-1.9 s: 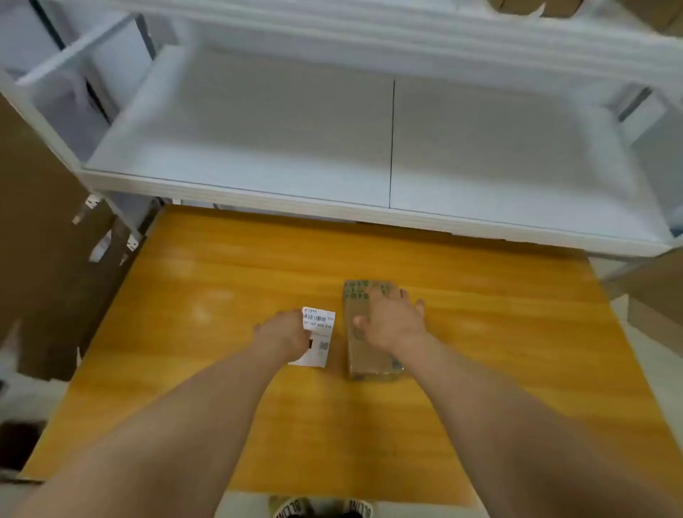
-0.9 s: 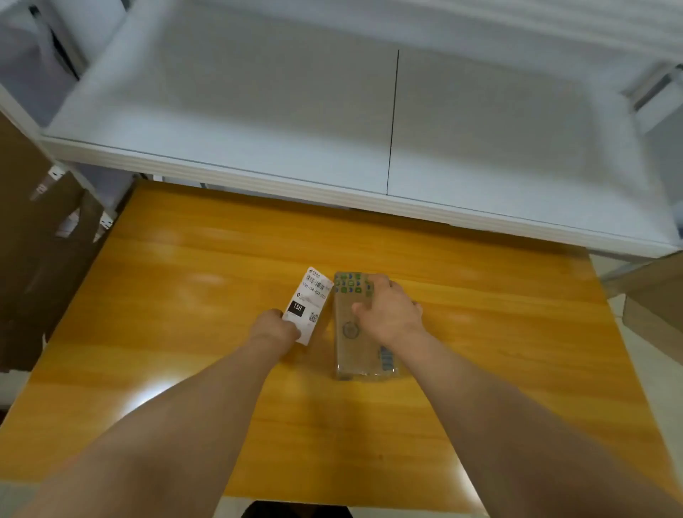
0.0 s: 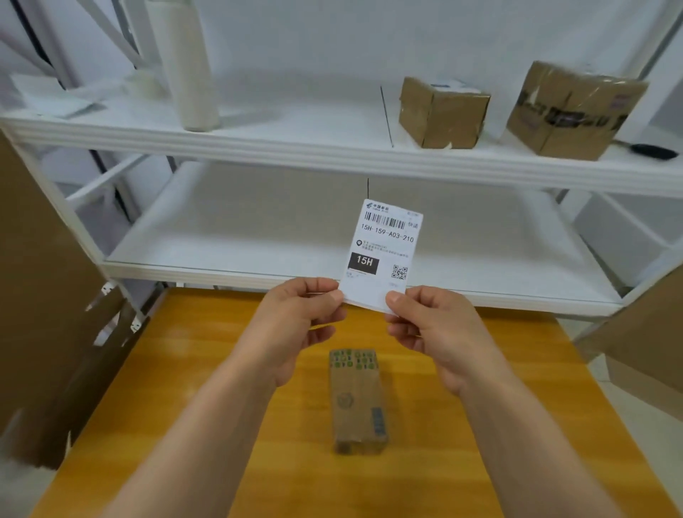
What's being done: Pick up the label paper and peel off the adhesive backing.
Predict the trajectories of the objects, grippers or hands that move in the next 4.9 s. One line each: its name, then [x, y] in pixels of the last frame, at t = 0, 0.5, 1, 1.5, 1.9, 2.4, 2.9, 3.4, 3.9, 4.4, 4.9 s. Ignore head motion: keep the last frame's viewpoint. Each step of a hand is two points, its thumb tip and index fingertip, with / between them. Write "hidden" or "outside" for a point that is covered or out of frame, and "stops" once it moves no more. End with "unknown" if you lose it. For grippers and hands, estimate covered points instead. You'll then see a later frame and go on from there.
white printed shipping label: [381, 256] [360, 255] [362, 245] [359, 252] [353, 252] [351, 246] [356, 249] [352, 251] [348, 252] [347, 247] [342, 274]
left hand: [342, 296]/[341, 286] [329, 297]/[329, 283] [320, 284]/[327, 272] [336, 288]/[337, 261] [330, 294]/[333, 260] [336, 286]/[335, 252] [339, 291]/[340, 256] [331, 298]/[338, 261] [335, 300]/[337, 260] [334, 295]/[314, 253] [344, 295]/[342, 293]
right hand: [388, 297]/[386, 309] [364, 299]/[367, 278] [368, 285]/[378, 255] [367, 284]/[386, 243] [371, 278]/[401, 242] [345, 274]/[334, 248] [344, 287]/[331, 248] [345, 292]/[331, 252] [336, 292]/[328, 257] [339, 292]/[333, 266] [342, 288]/[339, 261]

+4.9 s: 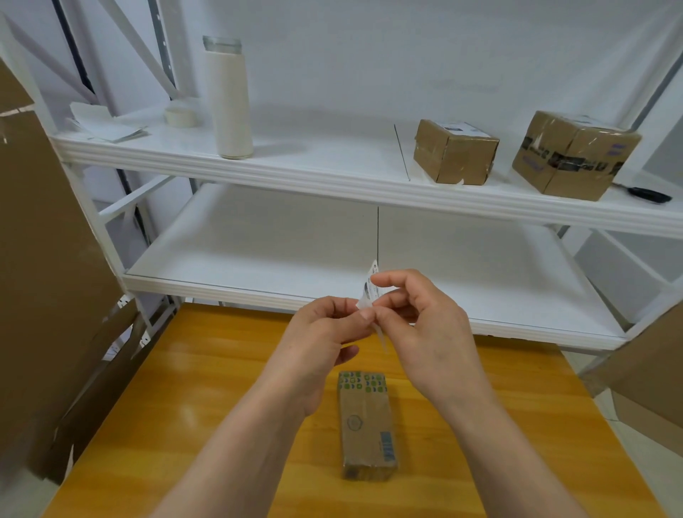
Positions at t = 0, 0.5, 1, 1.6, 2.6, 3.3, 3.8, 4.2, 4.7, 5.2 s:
white printed shipping label: [371, 294] [379, 289] [373, 305] [377, 300] [369, 301] [381, 297] [387, 297] [394, 294] [388, 288] [371, 294]
white label backing paper: hidden hidden [354, 298] [364, 305] [341, 306] [348, 312] [358, 326] [352, 312] [349, 306] [341, 313]
left hand: [372, 313]/[368, 311] [357, 304]/[358, 302] [353, 301]/[345, 287] [374, 301]/[368, 299] [361, 307]/[367, 298] [357, 306]/[353, 290] [369, 307]/[363, 298] [358, 316]/[360, 296] [359, 305]/[334, 265] [351, 312]/[341, 280]
right hand: [371, 306]/[370, 281] [375, 298]/[369, 287] [371, 306]/[369, 301] [382, 296]/[375, 300] [377, 290]/[369, 294] [378, 303]/[381, 304] [384, 304]/[385, 299] [392, 297]/[391, 298] [387, 291]/[387, 295] [373, 298]/[371, 297]

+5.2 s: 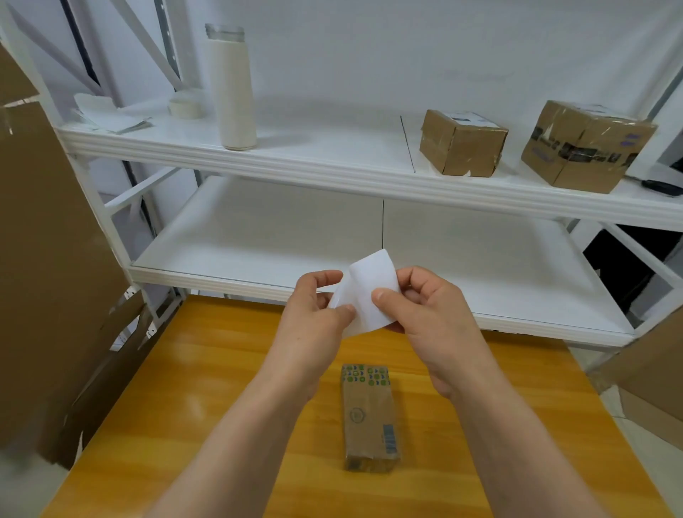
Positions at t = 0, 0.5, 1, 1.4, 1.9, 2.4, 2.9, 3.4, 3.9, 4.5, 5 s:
white printed shipping label: [374, 286] [380, 291] [377, 289] [380, 286] [392, 287] [400, 284] [390, 287] [391, 287] [396, 287] [399, 284] [397, 279]
white label backing paper: [344, 305] [345, 319] [344, 329] [339, 324] [346, 327] [358, 334] [343, 342] [350, 334] [350, 338] [355, 336] [364, 321]
left hand: [353, 304]/[343, 272] [361, 305]/[358, 291] [361, 325]/[354, 299] [356, 313]/[367, 285] [357, 308]/[350, 286] [358, 308]/[357, 306] [348, 296]/[353, 310] [343, 304]/[348, 304] [344, 303]/[348, 303] [343, 295]/[348, 300] [343, 297]/[345, 300]
right hand: [375, 290]/[374, 289] [381, 292]/[378, 282] [384, 296]/[389, 290] [391, 291]/[393, 284] [401, 287]/[400, 281] [408, 283]/[407, 276] [401, 285]/[400, 279] [402, 286]/[401, 281] [407, 284]/[408, 280] [418, 279]/[418, 273] [417, 278]/[417, 272]

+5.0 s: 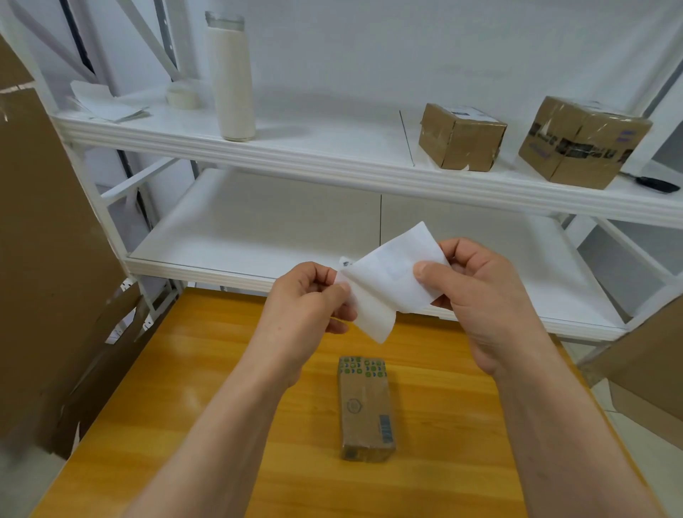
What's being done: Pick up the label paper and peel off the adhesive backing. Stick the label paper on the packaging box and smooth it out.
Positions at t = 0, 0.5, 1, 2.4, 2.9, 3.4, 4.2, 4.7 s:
white printed shipping label: [397, 269] [401, 268] [401, 271] [409, 295] [407, 298] [398, 305] [379, 310] [390, 304]
white label backing paper: [366, 307] [363, 315] [357, 320] [319, 346] [286, 337] [240, 350] stops
left hand: [344, 286]/[345, 289] [339, 286]/[345, 286] [341, 285]/[344, 288] [305, 333]/[308, 322] [302, 353]/[305, 322] [338, 317]/[345, 310] [360, 327]/[373, 295] [368, 325]/[390, 279]
right hand: [417, 268]/[416, 262] [425, 264]/[425, 258] [427, 265]/[427, 259] [412, 296]/[414, 290] [411, 300]/[413, 295] [401, 307]/[402, 302] [381, 336]/[385, 335] [419, 323]/[415, 317]

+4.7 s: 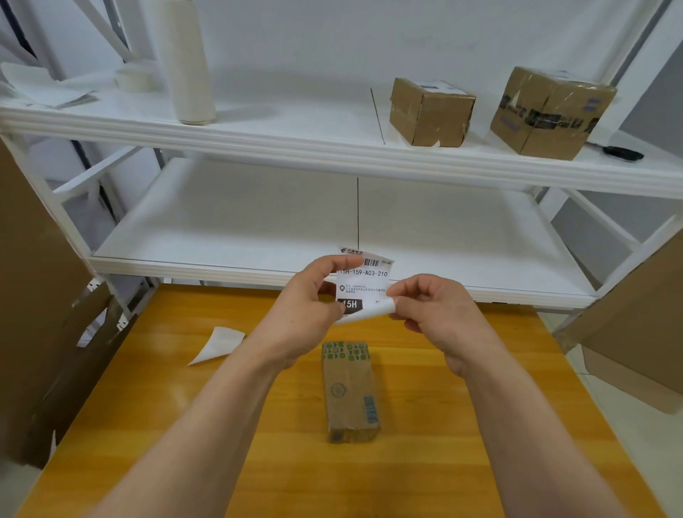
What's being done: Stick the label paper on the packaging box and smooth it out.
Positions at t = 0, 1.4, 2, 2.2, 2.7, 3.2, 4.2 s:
white printed shipping label: [363, 286] [359, 353] [353, 394] [351, 387] stops
left hand: [341, 309]/[361, 261] [340, 365]/[345, 324] [331, 395]/[336, 369] [329, 388]/[334, 361] [333, 388]/[334, 362] [332, 387]/[330, 361] [330, 392]/[338, 373]
right hand: [393, 304]/[388, 298] [371, 377]/[369, 338] [366, 412]/[364, 374] [364, 405]/[363, 368] [366, 404]/[364, 368] [365, 402]/[362, 367] [370, 404]/[359, 373]

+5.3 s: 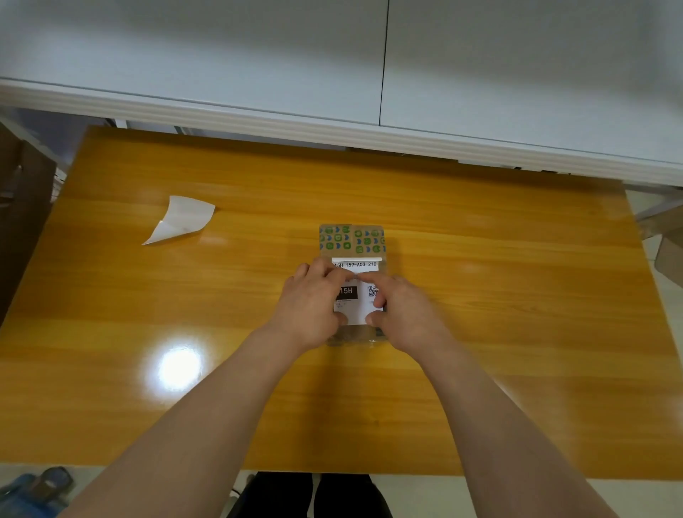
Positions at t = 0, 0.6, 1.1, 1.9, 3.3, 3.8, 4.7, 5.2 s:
left hand: [345, 316]/[350, 266] [335, 287]/[348, 265] [334, 283]/[342, 246] [345, 286]/[315, 218] [334, 252]/[324, 225] [367, 278]/[333, 208] [355, 258]/[341, 224] [377, 264]/[339, 202]
right hand: [373, 313]/[359, 271] [365, 288]/[364, 250] [368, 278]/[374, 238] [345, 285]/[350, 224] [349, 240]/[352, 223] [363, 267]/[370, 224] [363, 244]/[367, 227] [371, 258]/[378, 222]

